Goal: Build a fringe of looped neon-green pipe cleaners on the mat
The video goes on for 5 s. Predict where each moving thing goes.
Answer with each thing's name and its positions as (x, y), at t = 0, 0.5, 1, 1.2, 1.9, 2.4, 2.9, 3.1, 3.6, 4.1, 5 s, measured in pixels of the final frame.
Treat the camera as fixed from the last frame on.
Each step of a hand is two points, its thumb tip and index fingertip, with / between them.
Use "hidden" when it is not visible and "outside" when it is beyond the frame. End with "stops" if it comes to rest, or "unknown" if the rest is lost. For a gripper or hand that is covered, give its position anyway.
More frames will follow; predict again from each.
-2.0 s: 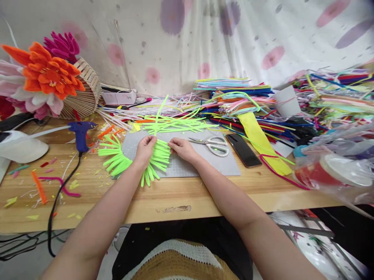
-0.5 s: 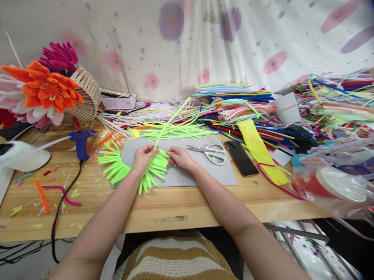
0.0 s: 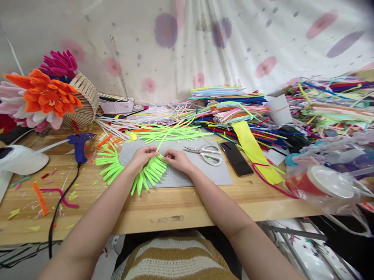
single neon-green pipe cleaner: hidden hidden hidden (172, 128) (194, 160) stops
right hand: (163, 157)/(164, 158) (171, 142)/(170, 141) (168, 134)/(166, 135) (173, 126)/(170, 126) (162, 153)/(162, 154) (162, 154)/(162, 156) (161, 156)/(162, 157) stops

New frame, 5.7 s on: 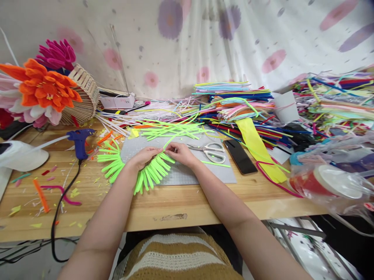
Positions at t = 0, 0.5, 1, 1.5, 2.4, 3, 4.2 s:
single neon-green pipe cleaner: (200, 161) (199, 161) (198, 161) (196, 161) (192, 158) (191, 157) (192, 171)
left hand: (165, 149)/(165, 154) (165, 150)/(163, 151) (162, 148)/(162, 151) (161, 151)/(159, 152) (158, 144)/(156, 146) (158, 145)/(154, 146) (166, 155)/(161, 150)
right hand: (166, 152)/(167, 153) (168, 152)/(169, 153) (167, 153)/(167, 153) (165, 153)/(165, 154) (168, 149)/(166, 151) (171, 148)/(168, 149) (209, 151)/(207, 143)

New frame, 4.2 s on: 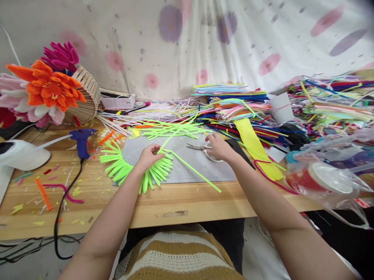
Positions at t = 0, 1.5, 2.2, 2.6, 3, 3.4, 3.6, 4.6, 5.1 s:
white-handled scissors: (207, 150) (170, 148) (168, 148) (167, 148) (168, 149) (198, 142) (204, 144) (170, 148) (169, 148)
single neon-green pipe cleaner: (192, 169) (184, 170) (187, 163) (188, 159) (190, 155) (184, 161) (186, 159) (188, 166) (190, 170)
left hand: (167, 154)/(162, 149) (160, 148)/(159, 146) (159, 148)/(137, 133) (159, 149)/(139, 133) (159, 147)/(139, 133) (157, 144)/(156, 140) (158, 144)/(157, 142) (161, 148)/(146, 136) (160, 148)/(145, 136)
right hand: (209, 150)/(206, 142) (170, 151)/(173, 143) (169, 151)/(172, 143) (169, 153)/(172, 145) (169, 152)/(172, 145) (198, 146)/(201, 141) (203, 149)/(207, 142) (169, 153)/(175, 145) (167, 153)/(174, 146)

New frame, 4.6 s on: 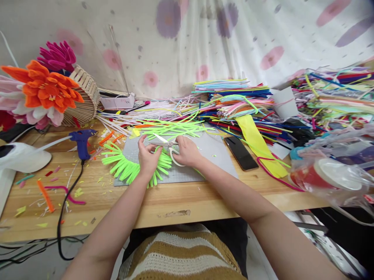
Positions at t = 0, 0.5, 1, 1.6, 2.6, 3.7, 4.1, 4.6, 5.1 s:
white-handled scissors: (170, 147) (169, 148) (168, 149) (178, 143) (214, 147) stops
single neon-green pipe cleaner: (190, 166) (191, 169) (191, 171) (183, 165) (189, 170) (189, 131) (162, 128) (161, 136) (157, 140)
left hand: (161, 148)/(146, 135) (160, 147)/(145, 135) (160, 147)/(145, 136) (160, 145)/(149, 137) (160, 145)/(161, 142) (165, 144)/(163, 143) (166, 146)/(164, 143) stops
right hand: (170, 152)/(175, 144) (168, 152)/(174, 145) (167, 153)/(173, 146) (176, 146)/(181, 141) (187, 151)/(180, 143) (177, 147)/(174, 147) (174, 148)/(175, 150) (174, 151)/(175, 151) (172, 153)/(172, 152)

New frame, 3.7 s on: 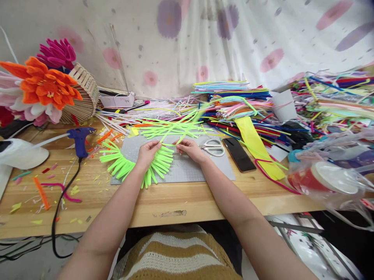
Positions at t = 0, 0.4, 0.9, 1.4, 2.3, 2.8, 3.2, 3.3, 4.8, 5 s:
single neon-green pipe cleaner: (187, 131) (160, 128) (159, 135) (155, 139) (150, 132) (200, 141) (181, 136) (181, 135) (183, 155) (183, 157)
left hand: (163, 144)/(161, 142) (164, 146)/(162, 142) (165, 146)/(163, 142) (166, 147)/(164, 144) (163, 140)/(152, 133) (162, 145)/(152, 128) (158, 141)/(148, 132) (160, 143)/(149, 132) (162, 144)/(153, 140) (164, 145)/(156, 140)
right hand: (175, 147)/(172, 146) (172, 148)/(173, 150) (171, 151)/(173, 151) (169, 153)/(170, 152) (173, 141)/(168, 137) (160, 139)/(157, 136) (164, 147)/(165, 149) (165, 148)/(166, 150) (172, 150)/(168, 147) (171, 152)/(167, 148)

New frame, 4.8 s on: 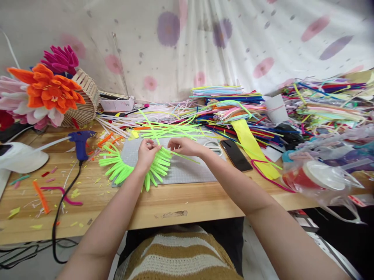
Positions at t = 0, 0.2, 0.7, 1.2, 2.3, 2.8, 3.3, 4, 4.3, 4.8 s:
single neon-green pipe cleaner: (183, 156) (183, 159) (192, 156) (177, 137) (174, 137) (169, 154) (166, 149) (166, 153) (162, 146) (159, 144)
left hand: (163, 146)/(153, 142) (165, 147)/(156, 142) (169, 153)/(165, 145) (167, 152)/(163, 143) (165, 151)/(165, 143) (169, 154)/(161, 140) (168, 150)/(166, 141) (170, 151)/(161, 139) (168, 150)/(159, 139) (168, 153)/(166, 139)
right hand: (172, 152)/(169, 149) (172, 153)/(168, 150) (169, 150)/(164, 148) (168, 149)/(166, 150) (165, 150)/(163, 151) (166, 150)/(165, 149) (165, 146)/(165, 147) (164, 148)/(165, 148) (164, 147)/(165, 147) (171, 146)/(164, 144)

